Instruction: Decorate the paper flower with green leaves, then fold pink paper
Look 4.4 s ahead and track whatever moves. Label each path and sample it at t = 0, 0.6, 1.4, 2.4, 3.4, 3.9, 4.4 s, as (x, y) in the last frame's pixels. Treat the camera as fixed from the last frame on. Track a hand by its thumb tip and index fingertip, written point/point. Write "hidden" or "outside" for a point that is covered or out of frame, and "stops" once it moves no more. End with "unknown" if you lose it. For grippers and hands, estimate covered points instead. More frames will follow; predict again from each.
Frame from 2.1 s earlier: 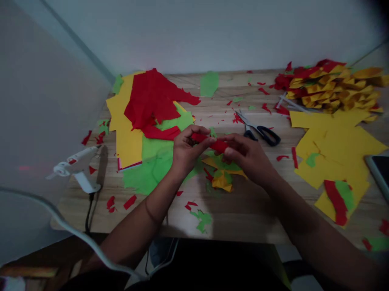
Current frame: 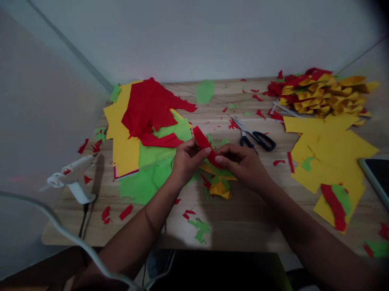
red paper strip: (206, 147) (204, 149) (204, 198) hidden hidden hidden hidden
dark blue scissors: (251, 137) (251, 137) (251, 137) (261, 255) outside outside outside
left hand: (215, 149)/(209, 150) (221, 150)/(215, 150) (219, 237)/(208, 212) unknown
right hand: (214, 158)/(215, 161) (216, 164)/(223, 162) (227, 177)/(227, 172) unknown

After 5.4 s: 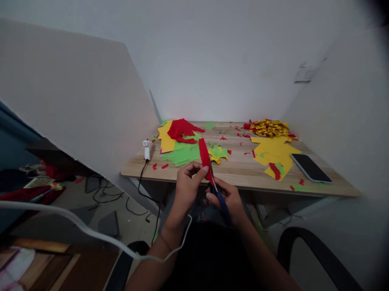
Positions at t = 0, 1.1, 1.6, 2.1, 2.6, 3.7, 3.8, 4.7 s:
red paper strip: (205, 160) (200, 163) (201, 167) (198, 163) (205, 170) (207, 169) (207, 169) (203, 164)
dark blue scissors: (218, 196) (215, 197) (214, 195) (213, 194) (216, 196) (215, 190) (215, 190) (241, 158)
left hand: (208, 167)/(205, 172) (202, 161)/(199, 164) (202, 162)/(199, 165) (199, 161)/(197, 163) (206, 166)/(204, 170) (207, 167)/(204, 170) (207, 167)/(204, 170) (206, 165)/(201, 168)
right hand: (204, 197)/(204, 179) (202, 195)/(201, 182) (201, 198)/(204, 188) (202, 200)/(203, 187) (202, 198)/(204, 185) (200, 191)/(205, 182) (201, 191)/(205, 182) (243, 162)/(244, 156)

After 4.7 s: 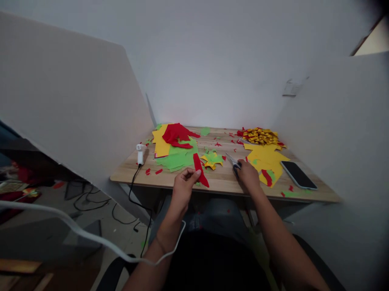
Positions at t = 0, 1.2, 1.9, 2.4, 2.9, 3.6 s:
red paper strip: (200, 171) (207, 178) (208, 176) stops
dark blue scissors: (235, 164) (242, 170) stops
left hand: (203, 171)/(198, 175) (208, 181)/(205, 176) (209, 180)/(206, 173) (204, 174)/(204, 176) (208, 172)/(206, 175) (205, 171)/(201, 169)
right hand: (238, 168)/(239, 163) (214, 171)/(214, 176) (211, 173)/(213, 177) (217, 169)/(218, 175) (214, 172)/(216, 171) (216, 170)/(219, 179)

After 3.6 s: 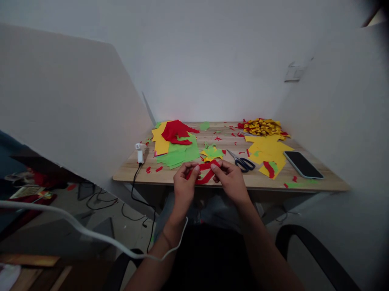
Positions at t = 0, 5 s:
red paper strip: (205, 171) (214, 152)
left hand: (200, 166)/(197, 165) (114, 127)/(127, 131)
right hand: (211, 164)/(215, 173) (219, 143)/(223, 147)

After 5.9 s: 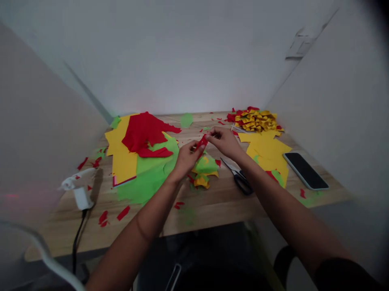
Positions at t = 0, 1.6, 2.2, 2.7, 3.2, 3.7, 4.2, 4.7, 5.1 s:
red paper strip: (202, 143) (204, 159) (204, 159) (204, 159) (204, 159) (204, 159) (204, 159) (205, 151) (204, 151)
white hot glue gun: (78, 186) (78, 186) (78, 186) (87, 178) (232, 167) (225, 171) stops
left hand: (206, 148)/(204, 148) (188, 156)/(190, 157) (85, 203)/(66, 203) (118, 190)/(109, 192) (191, 164)/(191, 165) (198, 160)/(201, 158) (197, 164)/(200, 161) (195, 165)/(199, 165) (200, 164)/(200, 164)
right hand: (208, 138)/(208, 140) (217, 168)/(206, 168) (214, 165)/(206, 164) (178, 190)/(173, 178) (225, 174)/(220, 178) (219, 178)/(222, 181) (218, 178)/(219, 177) (219, 177)/(221, 176) (219, 176)/(221, 179)

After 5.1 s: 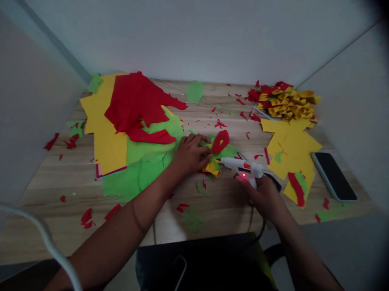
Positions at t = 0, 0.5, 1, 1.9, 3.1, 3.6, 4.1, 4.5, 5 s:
white hot glue gun: (246, 170) (241, 165) (236, 158) (237, 155) (240, 160) (241, 161) (242, 161) (246, 162) (272, 162)
left hand: (210, 156)/(210, 155) (209, 162)/(213, 150) (209, 161)/(212, 149) (208, 160)/(211, 147) (209, 163)/(211, 155) (209, 162)/(212, 153) (209, 162)/(211, 154) (209, 162)/(211, 154) (209, 144)/(205, 146)
right hand: (236, 178)/(235, 178) (233, 175)/(236, 178) (229, 166)/(240, 179) (230, 163)/(237, 175) (232, 167)/(246, 183) (233, 168)/(248, 185) (234, 168)/(250, 185) (237, 169)/(251, 185) (260, 165)/(248, 166)

